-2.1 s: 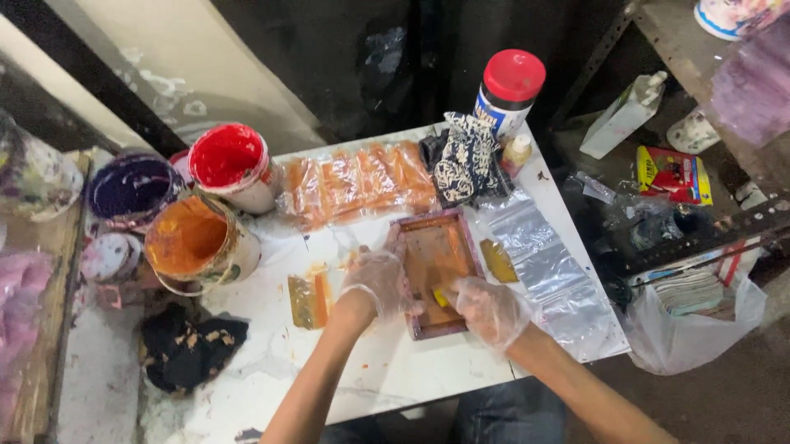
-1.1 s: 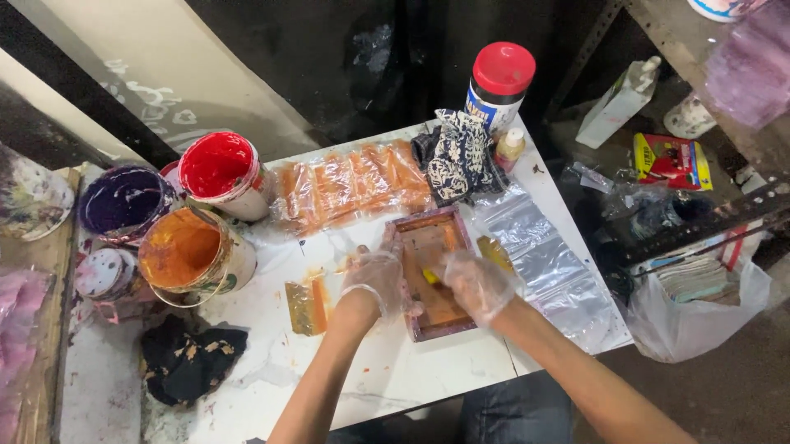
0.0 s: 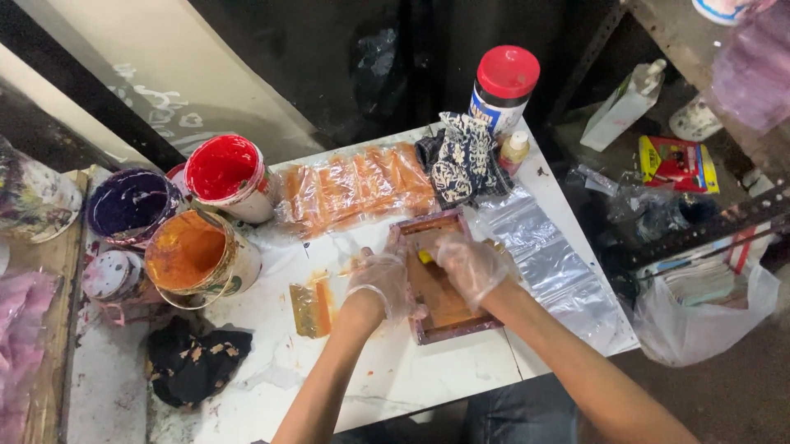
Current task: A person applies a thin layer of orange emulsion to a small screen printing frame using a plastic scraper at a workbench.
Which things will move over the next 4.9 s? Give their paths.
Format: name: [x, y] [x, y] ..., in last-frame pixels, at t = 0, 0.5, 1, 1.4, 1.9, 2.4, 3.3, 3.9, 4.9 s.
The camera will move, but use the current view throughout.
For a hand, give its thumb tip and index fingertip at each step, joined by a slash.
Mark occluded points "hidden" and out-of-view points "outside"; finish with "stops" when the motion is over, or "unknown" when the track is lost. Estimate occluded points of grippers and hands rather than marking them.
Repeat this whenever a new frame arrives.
yellow plastic scraper: [427, 257] [448, 322] [426, 253] [442, 293] [445, 304] [425, 248] [444, 307] [424, 247] [435, 250]
right hand: [440, 265]/[439, 265] [453, 318]/[455, 323] [448, 266]/[435, 262] [444, 298]/[451, 297] [449, 307]/[463, 301] [433, 252]/[435, 250] [465, 323]/[474, 329] [454, 262]/[450, 263] [454, 256]/[441, 250]

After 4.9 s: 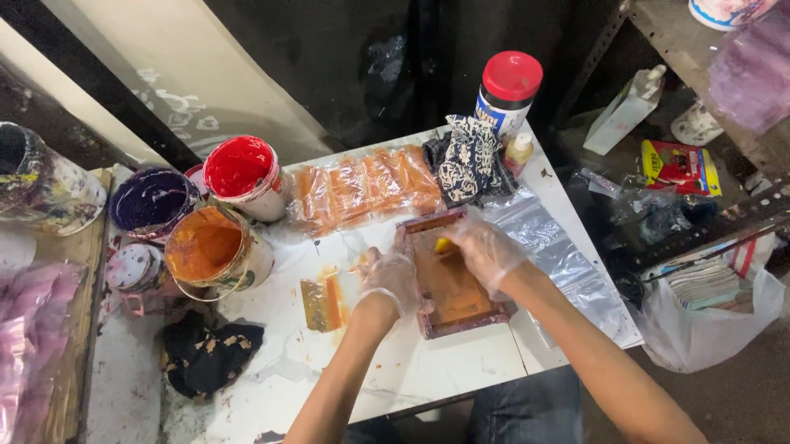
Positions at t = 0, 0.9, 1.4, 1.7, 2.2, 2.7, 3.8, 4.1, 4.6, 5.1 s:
small purple screen printing frame: [449, 271] [456, 273] [456, 273] [455, 273] [454, 272] [455, 269] [497, 217] [477, 224] [419, 296] [426, 356]
yellow plastic scraper: [443, 245] [438, 225] [438, 225] [438, 225] [438, 225] [439, 222] [464, 159] [435, 170] [361, 277] [367, 369]
left hand: [432, 311]/[409, 245] [418, 269]/[414, 251] [396, 233]/[410, 260] [390, 265]/[392, 258] [404, 299]/[397, 276] [405, 299]/[396, 274] [362, 265]/[370, 264] [313, 240]/[312, 256] [351, 200]/[357, 208] [337, 220]/[342, 219]
right hand: [462, 251]/[449, 246] [483, 193]/[472, 211] [464, 191]/[459, 202] [467, 245]/[477, 249] [474, 248]/[482, 254] [474, 246]/[480, 248] [508, 182]/[516, 169] [483, 191]/[484, 183] [409, 263]/[411, 263] [386, 307]/[388, 315]

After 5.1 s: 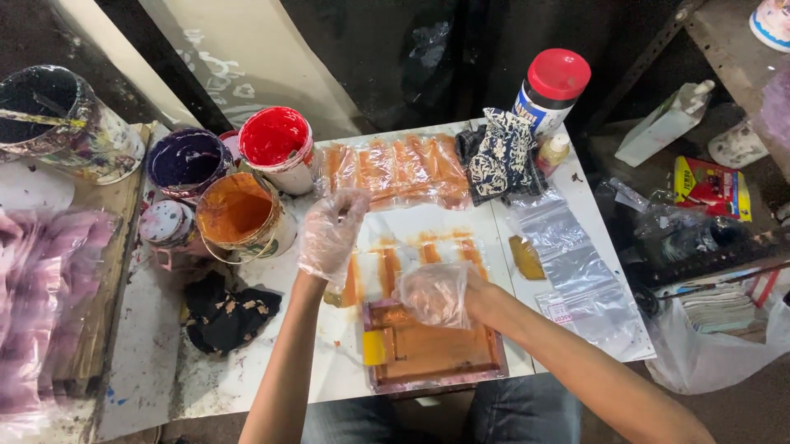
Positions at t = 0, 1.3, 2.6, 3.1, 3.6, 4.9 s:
plastic sheet with orange stripes: [410, 261] [409, 265] [400, 168] [405, 165] [384, 161] [387, 155]
left hand: [364, 199]/[368, 199] [332, 261]/[334, 265] [324, 156]/[336, 161] [402, 156]/[409, 142] [451, 176]/[449, 146] [393, 185]/[379, 127]
right hand: [404, 290]/[404, 297] [475, 237]/[471, 235] [463, 132]/[464, 137] [449, 101]/[448, 95] [417, 108]/[411, 94] [394, 192]/[387, 135]

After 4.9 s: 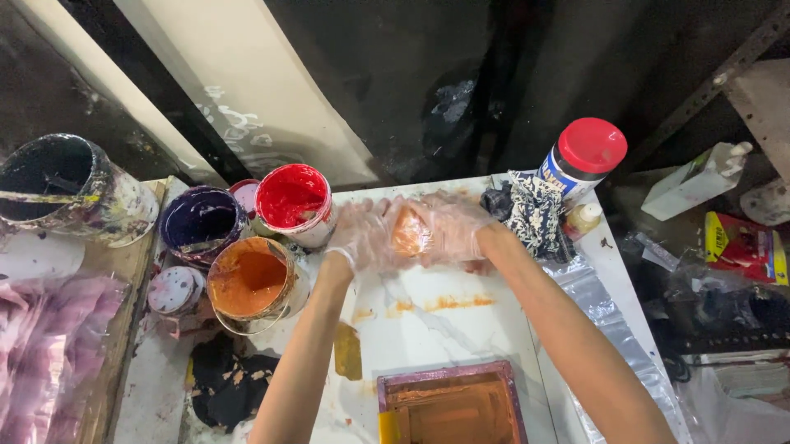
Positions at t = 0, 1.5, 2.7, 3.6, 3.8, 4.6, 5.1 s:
plastic sheet with orange stripes: [409, 231] [441, 252] stops
clear plastic sheet: hidden hidden [636, 363] [663, 383] [667, 385] [665, 383] [645, 360]
left hand: [414, 264]/[400, 198] [521, 305]/[539, 326] [634, 408]/[628, 401] [662, 364]/[649, 374] [688, 380]/[670, 374] [671, 363]/[653, 354] [606, 309]/[607, 309]
right hand: [414, 268]/[408, 204] [516, 242]/[513, 257] [687, 338]/[682, 336] [689, 384]/[688, 376] [690, 381]/[691, 393] [697, 378]/[700, 368] [713, 367]/[710, 365]

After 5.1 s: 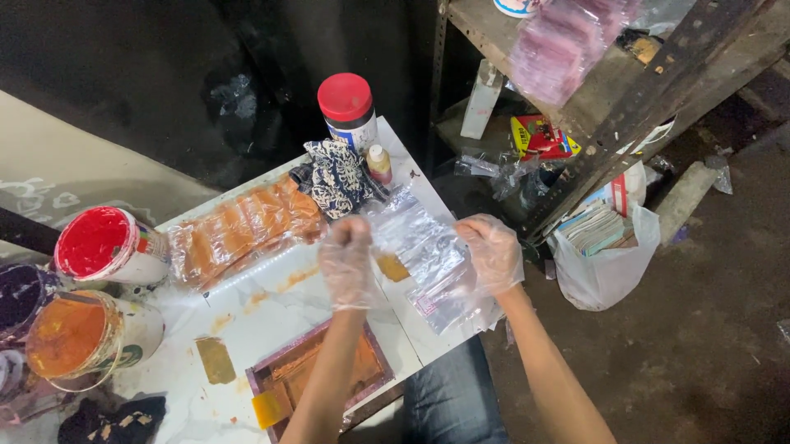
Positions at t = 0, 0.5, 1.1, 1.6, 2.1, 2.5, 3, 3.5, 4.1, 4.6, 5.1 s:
clear plastic sheet: [407, 247] [337, 165] [225, 127] [321, 213] [383, 236] [312, 259] [265, 302] [276, 302] [278, 305] stops
left hand: [363, 221]/[368, 221] [279, 109]/[290, 123] [51, 165]/[50, 117] [292, 142]/[300, 159] [374, 183]/[380, 190] [241, 231]/[253, 238] [189, 329]/[202, 330] [208, 332]/[213, 339] [218, 351]/[220, 347] stops
right hand: [453, 231]/[452, 231] [465, 263]/[460, 254] [450, 251]/[456, 255] [449, 249]/[451, 241] [385, 254]/[392, 215] [375, 265]/[378, 251] [318, 270]/[313, 255] [329, 267]/[318, 249] [324, 264]/[325, 246] [336, 260]/[334, 236] [343, 254]/[342, 232]

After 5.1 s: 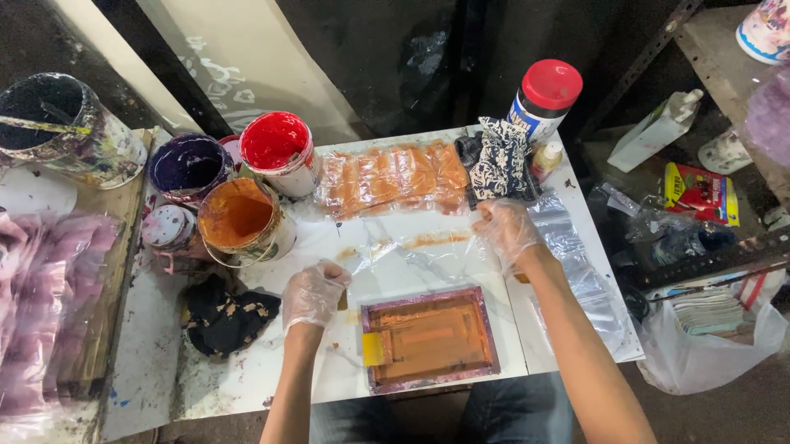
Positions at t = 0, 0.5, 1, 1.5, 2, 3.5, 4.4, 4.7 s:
small purple screen printing frame: [430, 339] [430, 339] [430, 339] [430, 339] [430, 339] [430, 339] [423, 320] [420, 226]
yellow plastic scraper: [377, 348] [377, 348] [377, 348] [377, 348] [377, 348] [377, 348] [373, 290] [406, 176]
left hand: [351, 278]/[347, 278] [348, 276]/[345, 276] [349, 250]/[341, 237] [355, 212]/[376, 182] [350, 201]/[364, 173] [353, 183]/[365, 193] [322, 180]/[336, 181] [356, 183]/[353, 176]
right hand: [471, 233]/[477, 212] [477, 233]/[484, 223] [453, 220]/[452, 206] [451, 199]/[424, 179] [447, 184]/[420, 167] [398, 214]/[397, 212] [443, 281]/[450, 296] [442, 214]/[456, 223]

